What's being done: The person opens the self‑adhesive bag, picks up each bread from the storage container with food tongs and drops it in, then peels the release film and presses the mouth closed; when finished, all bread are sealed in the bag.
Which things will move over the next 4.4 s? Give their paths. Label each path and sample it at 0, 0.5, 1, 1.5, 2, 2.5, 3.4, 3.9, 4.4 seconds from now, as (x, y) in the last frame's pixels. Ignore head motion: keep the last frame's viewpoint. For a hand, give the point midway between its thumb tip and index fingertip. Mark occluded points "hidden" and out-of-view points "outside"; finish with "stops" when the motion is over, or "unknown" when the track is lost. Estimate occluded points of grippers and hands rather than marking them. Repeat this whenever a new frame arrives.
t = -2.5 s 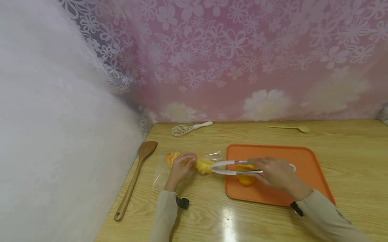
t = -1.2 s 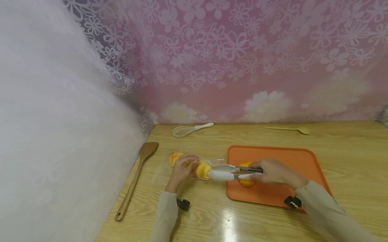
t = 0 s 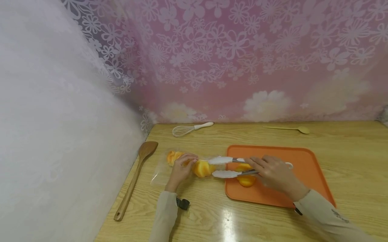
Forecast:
metal food tongs with white tips: (247, 167) (246, 167) (248, 168) (246, 170) (243, 176) (243, 174) (240, 178) (240, 175) (250, 163)
golden croissant: (203, 169) (203, 166) (204, 169) (203, 168) (199, 177) (199, 178) (197, 179) (196, 178) (200, 174)
right hand: (252, 165) (250, 167) (251, 167) (249, 171) (246, 177) (245, 174) (242, 177) (241, 176) (250, 164)

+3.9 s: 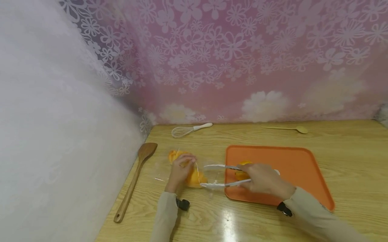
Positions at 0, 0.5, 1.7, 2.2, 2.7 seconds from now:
metal food tongs with white tips: (239, 175) (248, 163) (286, 189) (298, 182) (289, 182)
golden croissant: (243, 173) (243, 173) (243, 173) (257, 165) (250, 164)
right hand: (240, 176) (249, 164) (290, 190) (303, 186) (294, 185)

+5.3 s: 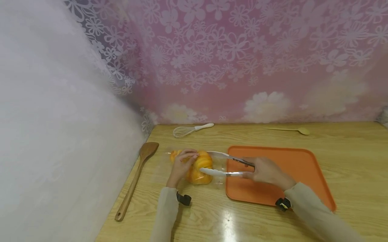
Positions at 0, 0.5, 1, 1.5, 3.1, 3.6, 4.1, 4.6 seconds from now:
metal food tongs with white tips: (240, 167) (242, 169) (245, 169) (245, 166) (368, 187) (370, 189) (372, 191) (372, 191)
left hand: (202, 155) (201, 156) (201, 155) (201, 156) (200, 155) (200, 156) (198, 145) (212, 142)
right hand: (242, 167) (244, 168) (250, 170) (248, 168) (368, 193) unknown

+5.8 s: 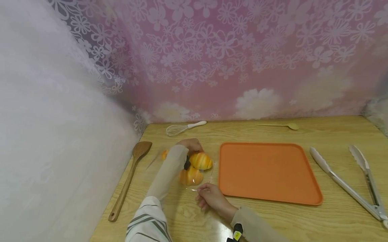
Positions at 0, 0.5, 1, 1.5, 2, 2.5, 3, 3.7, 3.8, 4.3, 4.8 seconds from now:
clear self-adhesive plastic bag: (188, 169) (192, 164) (194, 154) (195, 151) (196, 149) (194, 148) (192, 146) (191, 147) (192, 148) stops
golden croissant: (191, 177) (196, 172) (203, 146) (204, 140) (206, 142) (201, 137) (202, 142) (197, 141) (200, 142) (201, 149) (201, 147)
golden croissant: (201, 161) (199, 155) (189, 145) (190, 143) (194, 144) (188, 138) (187, 143) (183, 140) (186, 143) (189, 153) (188, 150)
golden croissant: (166, 155) (180, 155) (180, 160) (179, 163) (179, 163) (177, 161) (176, 160) (173, 160) (175, 161) (176, 168) (175, 168)
left hand: (204, 153) (204, 144) (181, 129) (177, 135) (181, 135) (169, 132) (175, 130) (165, 130) (168, 132) (175, 136) (168, 136)
right hand: (201, 189) (205, 184) (217, 147) (217, 134) (216, 130) (219, 124) (212, 125) (215, 125) (215, 126) (211, 137) (214, 134)

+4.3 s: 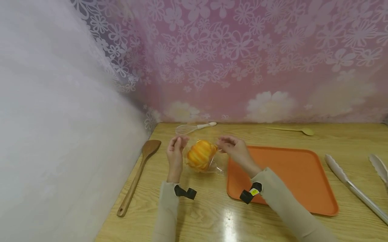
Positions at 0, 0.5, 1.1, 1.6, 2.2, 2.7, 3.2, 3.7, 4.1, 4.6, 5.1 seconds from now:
clear self-adhesive plastic bag: (203, 152) (202, 151) (204, 151) (198, 152) (203, 152) (207, 152) (211, 152) stops
golden croissant: (200, 153) (199, 150) (202, 155) (194, 154) (204, 154) (206, 155) (213, 152) stops
golden croissant: (198, 167) (198, 166) (198, 169) (190, 173) (199, 170) stops
left hand: (186, 136) (179, 136) (179, 136) (173, 138) (179, 137) (183, 134) (186, 136) stops
right hand: (222, 139) (226, 136) (231, 136) (227, 136) (231, 136) (233, 128) (183, 136) stops

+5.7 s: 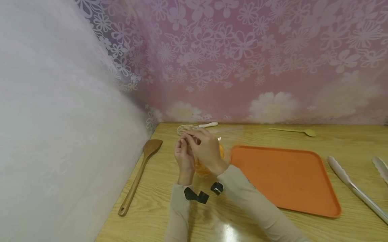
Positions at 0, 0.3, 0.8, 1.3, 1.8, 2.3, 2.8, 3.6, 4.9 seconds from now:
clear self-adhesive plastic bag: (221, 151) (209, 156) stops
golden croissant: (220, 152) (205, 160) (210, 153) (210, 154) (209, 153) stops
thin release film strip: hidden (215, 129) (220, 125) (245, 124) (271, 124) (263, 133) (227, 169) (235, 205) (236, 222)
right hand: (190, 134) (201, 133) (235, 121) (266, 119) (311, 120) (296, 133) (218, 193) (210, 230) (241, 130)

